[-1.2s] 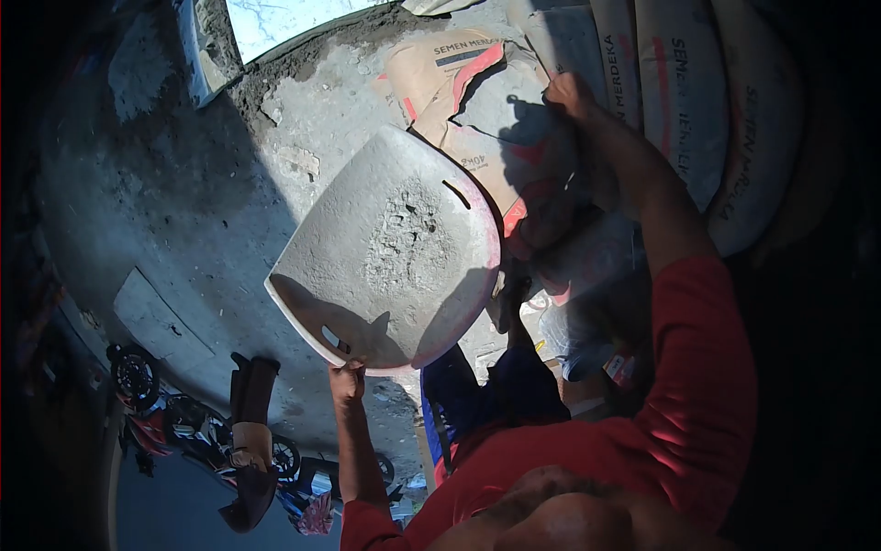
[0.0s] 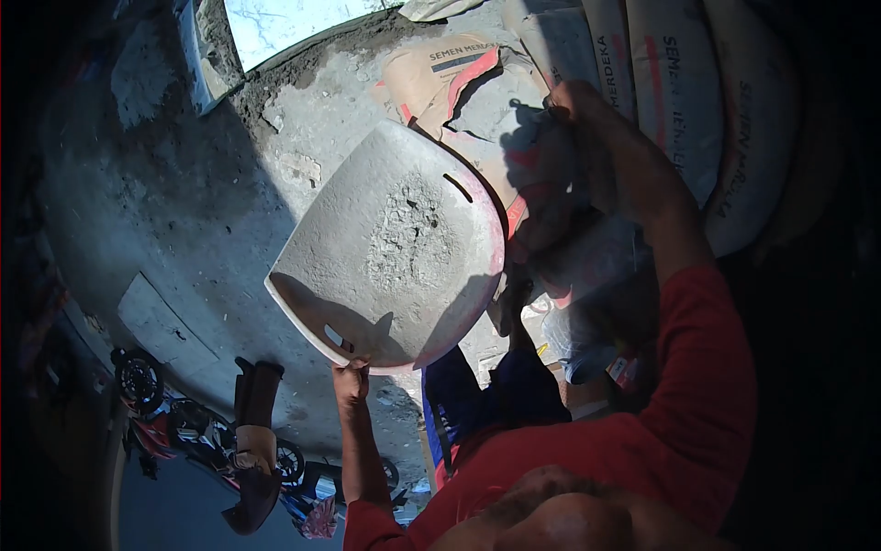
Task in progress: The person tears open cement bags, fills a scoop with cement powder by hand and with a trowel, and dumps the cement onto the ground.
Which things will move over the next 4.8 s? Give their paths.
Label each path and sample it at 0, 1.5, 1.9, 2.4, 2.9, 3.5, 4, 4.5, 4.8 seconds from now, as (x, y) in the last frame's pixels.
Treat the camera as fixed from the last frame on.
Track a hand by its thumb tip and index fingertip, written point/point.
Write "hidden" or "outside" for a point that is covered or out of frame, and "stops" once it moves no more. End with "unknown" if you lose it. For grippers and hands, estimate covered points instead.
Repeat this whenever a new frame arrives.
pink plastic scoop: (391, 252) (377, 251) (376, 250) (380, 277) (348, 352) (130, 255) (73, 192) (86, 164) (81, 158)
metal trowel: (518, 113) (503, 120) (495, 125) (479, 205) (413, 335) (150, 235) (84, 165) (93, 144) (91, 128)
left hand: (360, 362)/(345, 337) (349, 358)/(338, 333) (348, 356)/(340, 333) (356, 365)/(350, 347) (323, 396)/(324, 392) (135, 297)/(137, 295) (68, 229)/(73, 225) (79, 169)/(82, 166) (73, 147)/(77, 144)
right hand: (560, 114)/(558, 107) (537, 143)/(541, 133) (528, 160)/(527, 147) (531, 258)/(535, 238) (461, 374)/(468, 364) (172, 266)/(177, 255) (91, 179)/(97, 172) (96, 160)/(94, 163) (91, 146)/(91, 148)

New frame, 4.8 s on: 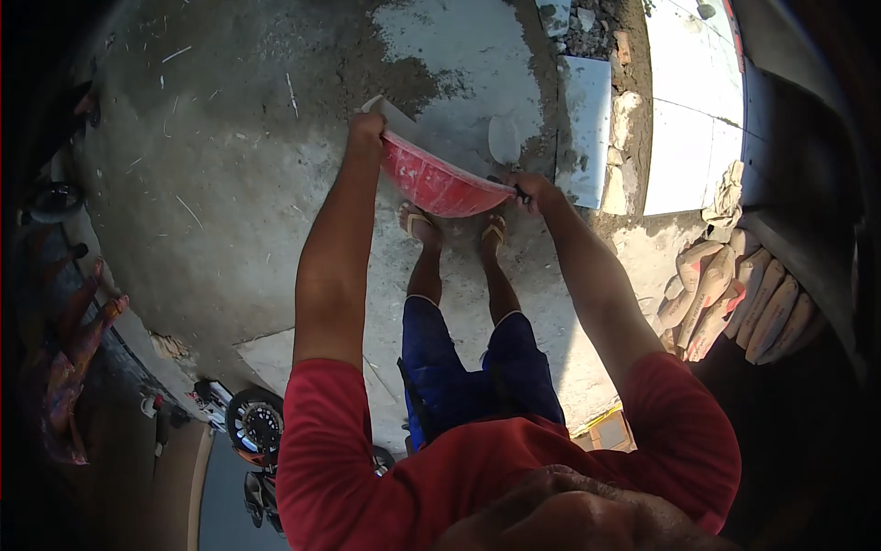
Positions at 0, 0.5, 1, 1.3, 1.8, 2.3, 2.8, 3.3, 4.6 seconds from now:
pink plastic scoop: (438, 172) (433, 167) (447, 167) (447, 165) (459, 141) (496, 154) (558, 184) (505, 167) hidden
metal trowel: (505, 143) (492, 146) (445, 123) (437, 128) (451, 125) (486, 138) (510, 182) (512, 161) hidden
left hand: (384, 120)/(382, 117) (387, 94)/(379, 93) (434, 105)/(418, 76) (430, 101)/(415, 70) (447, 101)/(431, 65) (487, 113)/(467, 67) (567, 143)/(534, 99) (495, 120)/(462, 52) unknown
right hand: (507, 183)/(506, 187) (493, 179)/(493, 190) (450, 153)/(454, 159) (442, 155)/(441, 166) (455, 157)/(455, 164) (490, 175)/(486, 181) (523, 210)/(519, 219) (522, 216)/(524, 217) unknown

